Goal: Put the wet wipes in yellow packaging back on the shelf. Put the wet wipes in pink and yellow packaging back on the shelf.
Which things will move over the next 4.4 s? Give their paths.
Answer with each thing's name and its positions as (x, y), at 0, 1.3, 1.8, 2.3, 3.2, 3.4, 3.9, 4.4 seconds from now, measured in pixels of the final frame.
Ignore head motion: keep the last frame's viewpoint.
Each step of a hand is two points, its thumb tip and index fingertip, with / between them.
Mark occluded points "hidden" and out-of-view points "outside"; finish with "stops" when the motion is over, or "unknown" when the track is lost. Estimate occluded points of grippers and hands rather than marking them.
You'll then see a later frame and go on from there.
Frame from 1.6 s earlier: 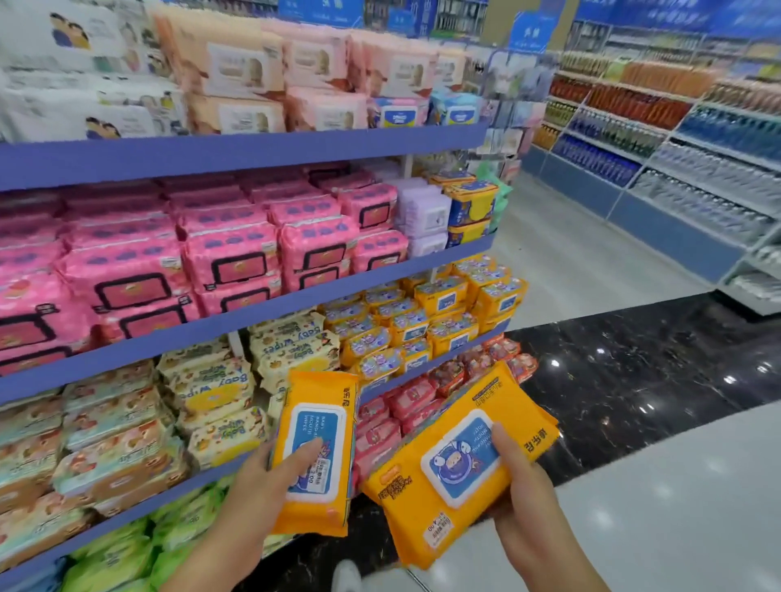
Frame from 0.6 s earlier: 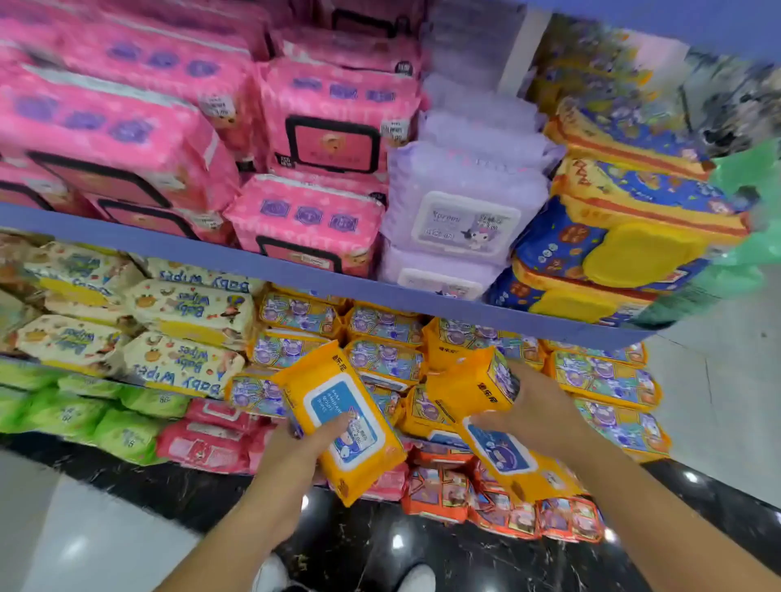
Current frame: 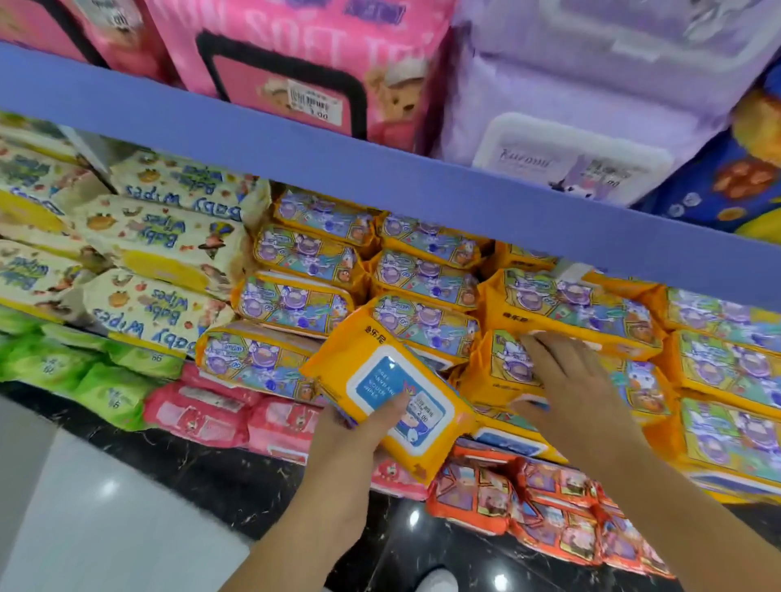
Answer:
small yellow wet wipes pack: (390, 393) (395, 366) (392, 375) (392, 375) hidden hidden hidden hidden
left hand: (411, 411)/(387, 382) (379, 399)/(382, 389) (361, 452)/(351, 430) outside/(35, 553) unknown
right hand: (515, 408)/(527, 342) (410, 410)/(426, 390) (389, 446)/(414, 435) outside/(235, 488) unknown

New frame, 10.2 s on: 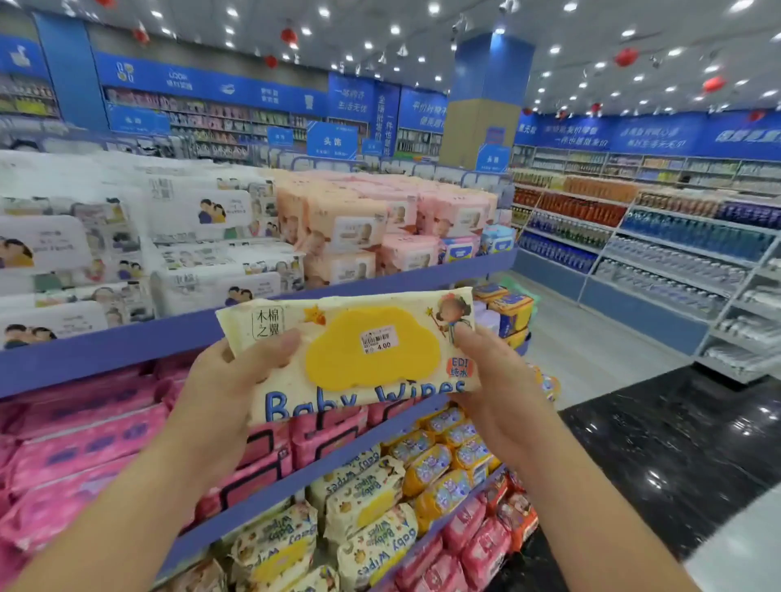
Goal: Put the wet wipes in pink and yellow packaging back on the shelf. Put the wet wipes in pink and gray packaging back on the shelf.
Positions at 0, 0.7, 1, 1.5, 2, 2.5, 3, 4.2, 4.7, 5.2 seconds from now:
cream Baby Wipes pack with yellow lid: (354, 354) (460, 463) (427, 478) (387, 512) (401, 503) (420, 500) hidden hidden hidden hidden
left hand: (317, 345)/(313, 332) (426, 487)/(406, 469) (414, 523)/(382, 493) (367, 556)/(342, 524) (395, 546)/(344, 525) outside unknown
right hand: (448, 327)/(436, 316) (489, 461)/(476, 436) (460, 495)/(439, 459) (412, 521)/(398, 488) (421, 509)/(405, 475) outside/(349, 571) outside unknown

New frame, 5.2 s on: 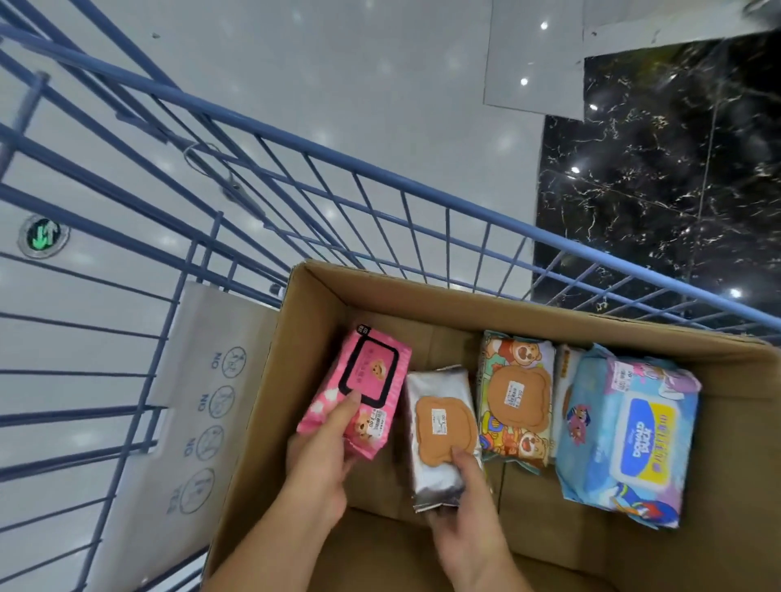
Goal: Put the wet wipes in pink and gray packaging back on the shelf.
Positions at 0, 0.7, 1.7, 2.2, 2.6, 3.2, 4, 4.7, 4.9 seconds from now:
pink wet wipes pack with black-rimmed lid: (358, 391) (461, 494) hidden hidden hidden hidden hidden hidden hidden
silver-gray wet wipes pack with brown lid: (442, 436) outside hidden hidden hidden hidden outside outside outside
right hand: (442, 446)/(430, 447) outside unknown

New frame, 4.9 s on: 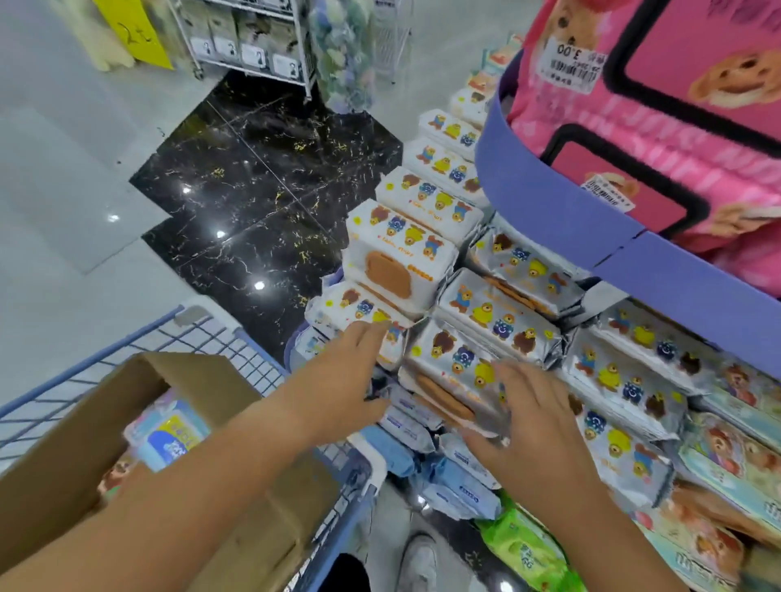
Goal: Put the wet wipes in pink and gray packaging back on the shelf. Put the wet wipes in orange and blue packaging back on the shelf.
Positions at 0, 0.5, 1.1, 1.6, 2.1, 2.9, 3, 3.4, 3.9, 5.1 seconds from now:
orange cartoon bear wet wipes pack: (117, 476) (117, 476) (117, 476) (127, 495) (77, 585) outside outside outside outside hidden
blue Donald Duck wet wipes pack: (167, 433) (167, 433) (167, 433) (183, 442) (173, 501) (167, 548) (171, 548) (176, 543) (155, 571) hidden
left hand: (391, 393)/(385, 308) outside/(62, 518) (135, 506)/(146, 508) (135, 487)/(180, 475) (90, 575)/(96, 581) outside outside outside outside unknown
right hand: (456, 432)/(483, 371) (171, 558)/(219, 430) (180, 478)/(224, 478) (189, 458)/(221, 452) (186, 506)/(204, 491) (187, 546)/(212, 512) (181, 567)/(211, 558) (176, 558)/(196, 546) (155, 582)/(181, 556) unknown

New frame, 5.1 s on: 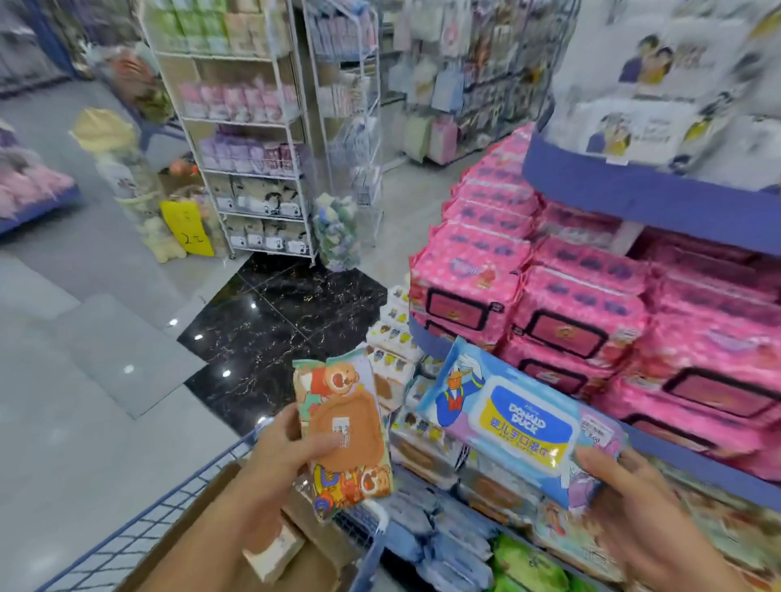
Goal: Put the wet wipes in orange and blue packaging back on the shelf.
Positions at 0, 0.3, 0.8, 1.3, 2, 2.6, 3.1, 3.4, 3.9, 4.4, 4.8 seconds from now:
orange cartoon bear wet wipes pack: (342, 430) (361, 419) (399, 415) (538, 535) outside outside hidden hidden hidden hidden (618, 525)
blue Donald Duck wet wipes pack: (525, 424) (517, 412) (609, 511) outside outside outside hidden hidden hidden hidden (721, 530)
left hand: (349, 447)/(331, 410) (366, 428)/(356, 385) (397, 438)/(393, 401) outside/(552, 512) outside outside unknown
right hand: (564, 464)/(540, 432) (553, 448)/(539, 420) (654, 571)/(650, 529) outside unknown

